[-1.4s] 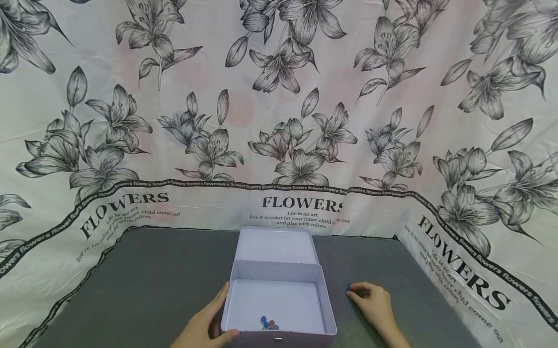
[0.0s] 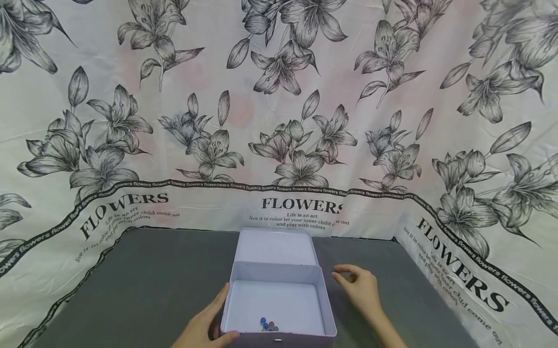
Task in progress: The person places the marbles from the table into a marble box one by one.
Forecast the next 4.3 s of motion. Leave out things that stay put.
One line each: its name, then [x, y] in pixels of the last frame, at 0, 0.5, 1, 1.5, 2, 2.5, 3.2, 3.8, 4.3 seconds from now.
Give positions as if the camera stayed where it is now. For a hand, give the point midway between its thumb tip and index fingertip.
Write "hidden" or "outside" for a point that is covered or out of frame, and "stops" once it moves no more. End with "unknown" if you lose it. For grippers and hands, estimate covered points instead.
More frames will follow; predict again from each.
blue glass marble: [333, 271] [310, 263] [287, 256] [270, 253] [266, 267] [264, 285] [264, 295] [262, 313] [262, 313]
right hand: [337, 271] [314, 263] [291, 256] [276, 253] [271, 268] [269, 284] [270, 293] [268, 281] [277, 270]

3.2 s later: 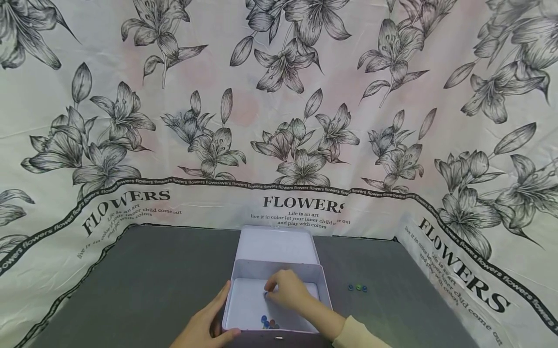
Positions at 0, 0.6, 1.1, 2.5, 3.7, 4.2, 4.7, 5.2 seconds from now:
blue glass marble: [266, 293] [264, 312] stops
dark blue glass marble: [364, 289] [364, 289] [364, 289] [364, 289] [365, 287] [371, 274] [365, 258] [337, 254]
right hand: [271, 292] [269, 280] [279, 269] [368, 274] [368, 285] [373, 273] [369, 257] [341, 253]

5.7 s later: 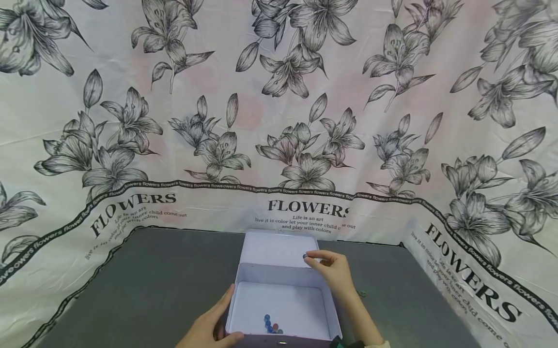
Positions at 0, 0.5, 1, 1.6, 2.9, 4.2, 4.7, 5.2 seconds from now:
dark blue glass marble: [304, 255] [284, 250] [275, 258] [265, 281] [270, 311] stops
right hand: [310, 255] [290, 250] [280, 257] [270, 281] [278, 271] [366, 266] [370, 284] [365, 291]

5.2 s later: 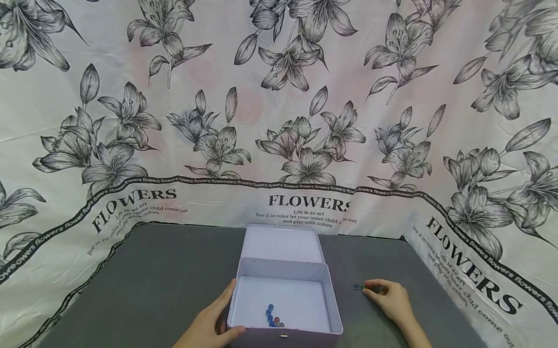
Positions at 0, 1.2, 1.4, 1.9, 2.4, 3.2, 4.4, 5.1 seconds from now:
green glass marble: [364, 286] [365, 266] [364, 261] [340, 257] [303, 252] [278, 258] [274, 290] [269, 303]
right hand: [366, 285] [368, 265] [367, 261] [344, 258] [307, 253] [283, 257] [280, 291] [280, 276]

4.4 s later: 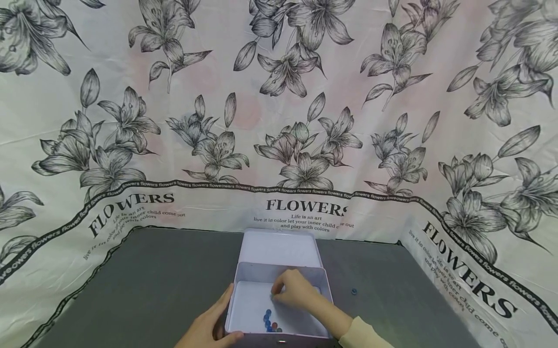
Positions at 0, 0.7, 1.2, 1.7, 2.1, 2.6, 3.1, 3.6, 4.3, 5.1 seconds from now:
green glass marble: [272, 294] [267, 307] stops
blue glass marble: [354, 291] [354, 291] [354, 291] [354, 291] [354, 291] [354, 291] [353, 291] [354, 290] [354, 283] [346, 254]
right hand: [278, 295] [278, 280] [292, 272] [316, 269] [341, 265] [357, 276] [356, 288] [357, 289] [356, 282] [349, 254]

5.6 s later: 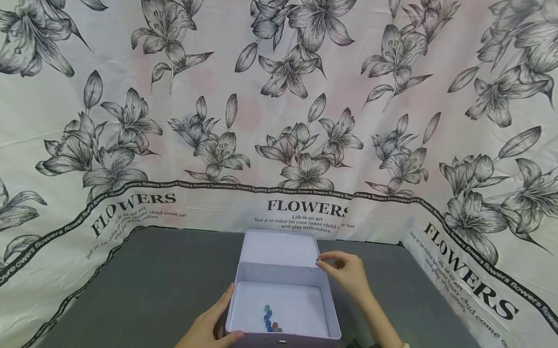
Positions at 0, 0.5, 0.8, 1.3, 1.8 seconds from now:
blue glass marble: [318, 259] [287, 261] [277, 260] [271, 273] [273, 292]
right hand: [322, 259] [290, 261] [280, 261] [275, 273] [278, 293]

